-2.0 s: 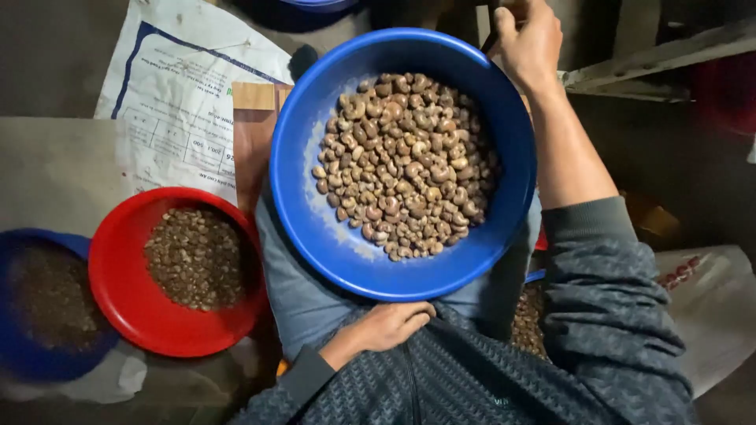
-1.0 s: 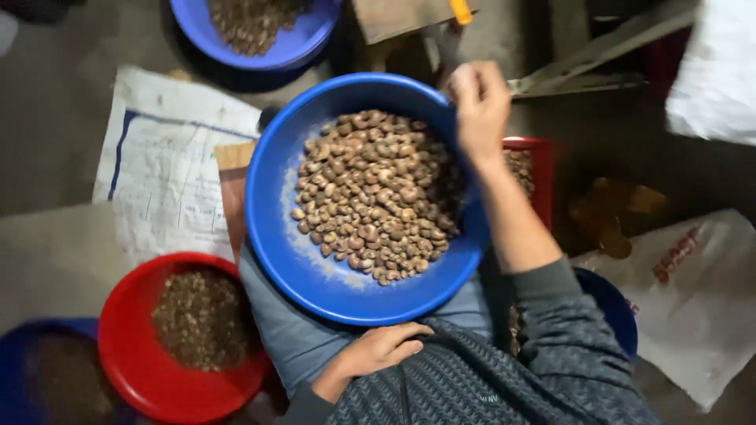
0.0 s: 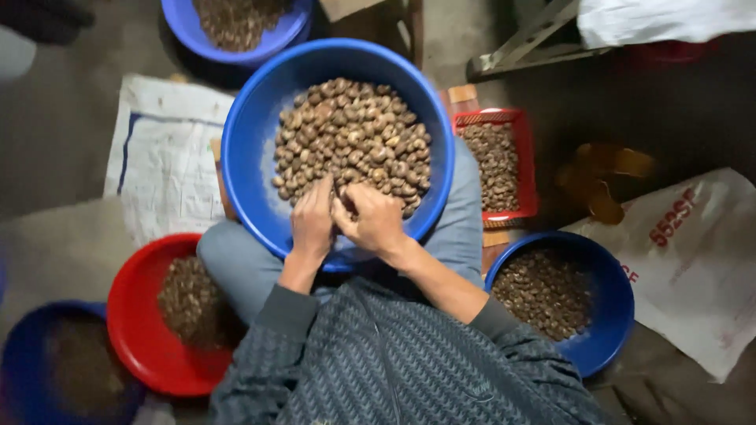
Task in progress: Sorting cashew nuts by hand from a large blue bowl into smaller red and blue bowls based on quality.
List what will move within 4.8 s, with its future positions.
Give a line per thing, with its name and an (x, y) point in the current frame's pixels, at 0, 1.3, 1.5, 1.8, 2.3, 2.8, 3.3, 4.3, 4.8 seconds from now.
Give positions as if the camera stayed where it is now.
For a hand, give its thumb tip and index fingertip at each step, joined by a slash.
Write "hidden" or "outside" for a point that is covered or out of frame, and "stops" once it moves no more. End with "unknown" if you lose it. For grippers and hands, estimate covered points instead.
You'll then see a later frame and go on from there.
small knife with dark handle: (338, 195) (267, 180) (267, 179) (269, 178) (290, 179) (286, 181) (292, 183) stops
left hand: (335, 199)/(330, 177) (277, 175)/(283, 165) (281, 174)/(289, 171) (279, 173)/(287, 172) (297, 181)/(298, 193) (293, 191)/(283, 181) (295, 194)/(278, 168) (311, 189)/(307, 183) (316, 205)/(311, 215)
right hand: (333, 202)/(347, 206) (358, 177)/(341, 161) (335, 175)/(329, 169) (359, 165)/(356, 158) (348, 185)/(338, 173) (335, 197)/(349, 196) (350, 151)/(352, 172) (354, 165)/(357, 171) (345, 205)/(341, 198)

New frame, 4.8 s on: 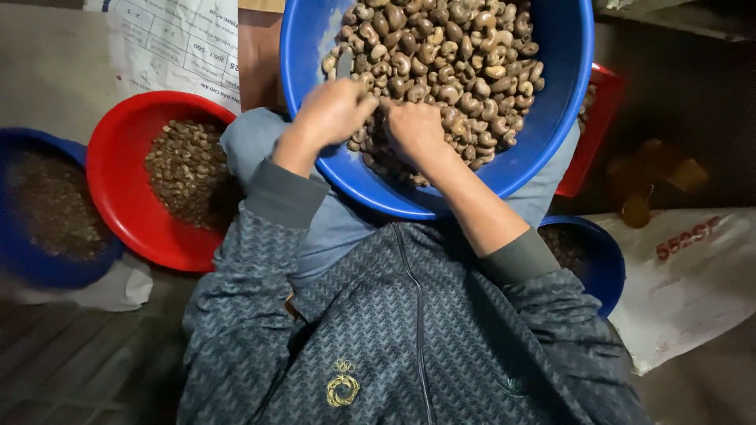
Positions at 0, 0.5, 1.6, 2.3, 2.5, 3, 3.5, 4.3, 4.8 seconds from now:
small knife with dark handle: (344, 66) (343, 76) (345, 73) (361, 69) (369, 68) (354, 68) (350, 65) hidden hidden
small blue bowl of cashews: (579, 260) (579, 260) (579, 260) (579, 260) (579, 260) (579, 260) (575, 286) (551, 276) (601, 262)
handful of cashew nuts: hidden hidden (449, 78) (434, 92) (548, 143) (544, 252) hidden hidden hidden
left hand: (369, 104)/(357, 114) (367, 127)/(351, 125) (352, 103)/(353, 101) (422, 86)/(430, 61) (410, 84)/(416, 71) (408, 99)/(409, 87) (402, 101)/(402, 93) (401, 101)/(396, 86) (388, 86)/(388, 80)
right hand: (395, 112)/(392, 101) (404, 93)/(400, 90) (466, 41)/(440, 55) (456, 56)/(435, 76) (577, 105)/(550, 116) (563, 240)/(552, 243) (483, 228)/(481, 235) (518, 218)/(516, 224) (526, 88)/(524, 69)

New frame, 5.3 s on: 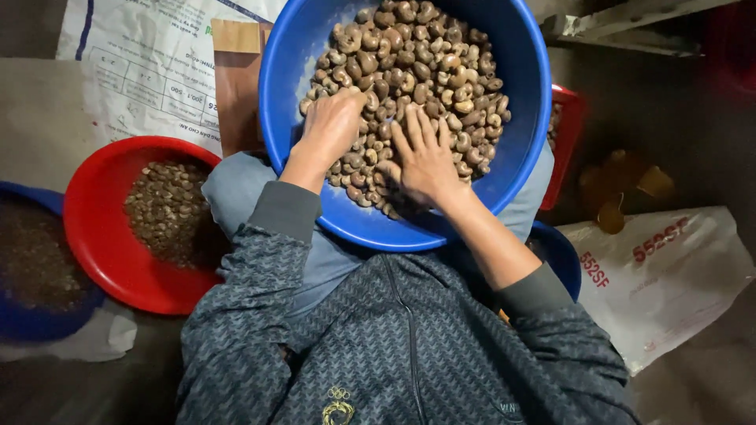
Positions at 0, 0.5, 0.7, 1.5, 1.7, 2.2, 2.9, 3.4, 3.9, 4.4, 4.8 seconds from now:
handful of cashew nuts: hidden hidden hidden hidden hidden hidden hidden hidden hidden (501, 104) (490, 92)
left hand: (355, 111)/(363, 107) (360, 113)/(369, 109) (341, 93)/(349, 101) (334, 109)/(333, 103) (365, 94)/(359, 88) (359, 109)/(358, 97) (379, 66)/(397, 34) (365, 65)/(369, 61) (351, 46)/(366, 28) (356, 104)/(347, 98) (357, 81)/(355, 90)
right hand: (382, 164)/(395, 125) (406, 140)/(410, 135) (412, 115)/(406, 103) (408, 123)/(410, 115) (377, 129)/(378, 99) outside (429, 69)/(438, 31) (427, 62)/(422, 48) (423, 69)/(433, 58) (524, 70)/(501, 74) (454, 61)/(463, 50)

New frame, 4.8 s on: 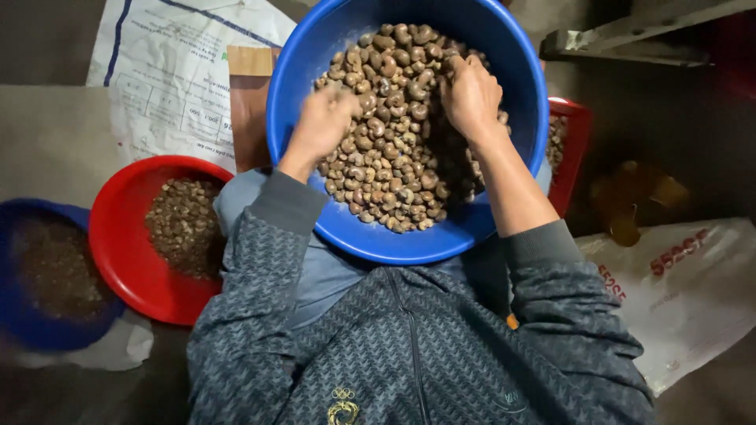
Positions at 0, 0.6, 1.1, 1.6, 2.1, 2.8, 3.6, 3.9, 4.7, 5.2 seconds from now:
handful of cashew nuts: (478, 107) (466, 94) (444, 102) (419, 110) hidden hidden hidden (429, 141) hidden hidden
left hand: (355, 101)/(354, 109) (326, 121)/(333, 104) (350, 116)/(351, 110) (324, 95)/(326, 109) (335, 100)/(333, 99) (332, 146)/(332, 161) (349, 142)/(355, 134) (351, 140)/(355, 133) (365, 109)/(371, 115) (378, 129)/(382, 121)
right hand: (445, 80)/(454, 70) (475, 67)/(462, 67) (425, 91)/(431, 86) (420, 80)/(405, 95) (355, 147)/(356, 147) (402, 113)/(397, 126) (383, 150)/(388, 150) (439, 113)/(421, 132) (381, 165)/(373, 160) (409, 140)/(412, 138)

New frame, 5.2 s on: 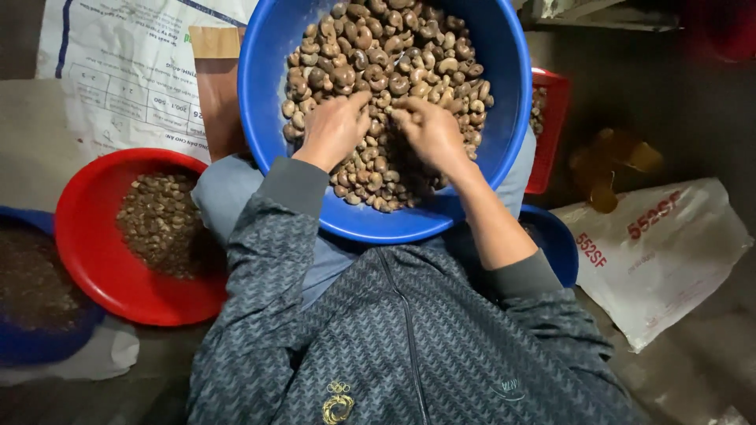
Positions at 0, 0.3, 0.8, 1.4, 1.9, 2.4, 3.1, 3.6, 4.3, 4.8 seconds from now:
handful of cashew nuts: hidden hidden (451, 115) (418, 134) (451, 144) (531, 228) hidden hidden hidden hidden
left hand: (364, 108)/(368, 98) (340, 105)/(339, 102) (384, 122)/(383, 111) (390, 97)/(386, 96) (419, 136)/(425, 108) (373, 158)/(379, 136) (342, 129)/(335, 128) (322, 126)/(321, 127) (311, 86)/(323, 88) (344, 121)/(342, 118)
right hand: (398, 118)/(400, 116) (398, 114)/(397, 113) (451, 100)/(443, 90) (437, 85)/(401, 114) (479, 102)/(445, 110) (548, 207)/(535, 203) (548, 181)/(566, 172) (386, 107)/(376, 93) (426, 101)/(425, 94) (395, 134)/(394, 127)

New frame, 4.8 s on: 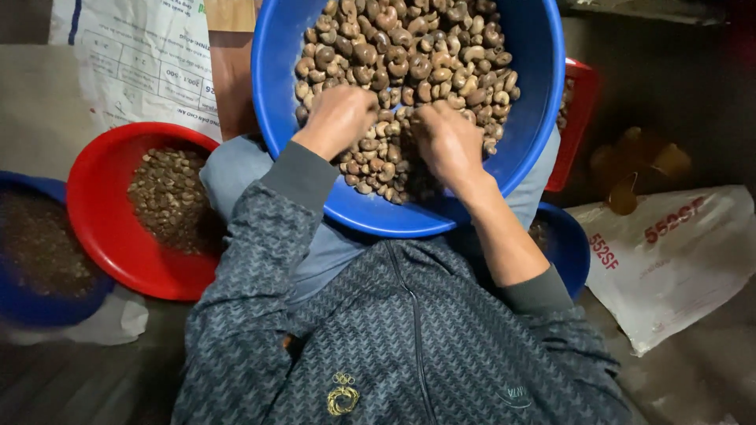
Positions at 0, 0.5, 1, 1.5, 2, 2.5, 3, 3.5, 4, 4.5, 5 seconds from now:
handful of cashew nuts: hidden (441, 124) (452, 126) (467, 128) (463, 123) (460, 118) (457, 113) (450, 109) (443, 106) (436, 102) (417, 110)
left hand: (367, 111)/(365, 107) (371, 131)/(360, 137) (374, 129)/(365, 128) (396, 117)/(395, 119) (393, 92)/(392, 102) (375, 122)/(381, 114) (388, 87)/(392, 100) (373, 121)/(377, 111) (364, 125)/(365, 114) (362, 120)/(370, 107) (373, 106)/(365, 90)
right hand: (421, 126)/(419, 119) (439, 103)/(432, 90) (404, 142)/(418, 134) (485, 113)/(467, 107) (409, 134)/(409, 127) (394, 136)/(402, 129) (479, 77)/(441, 92) (402, 114)/(402, 112) (391, 106)/(399, 99) (442, 64)/(429, 74) (429, 71)/(413, 89)

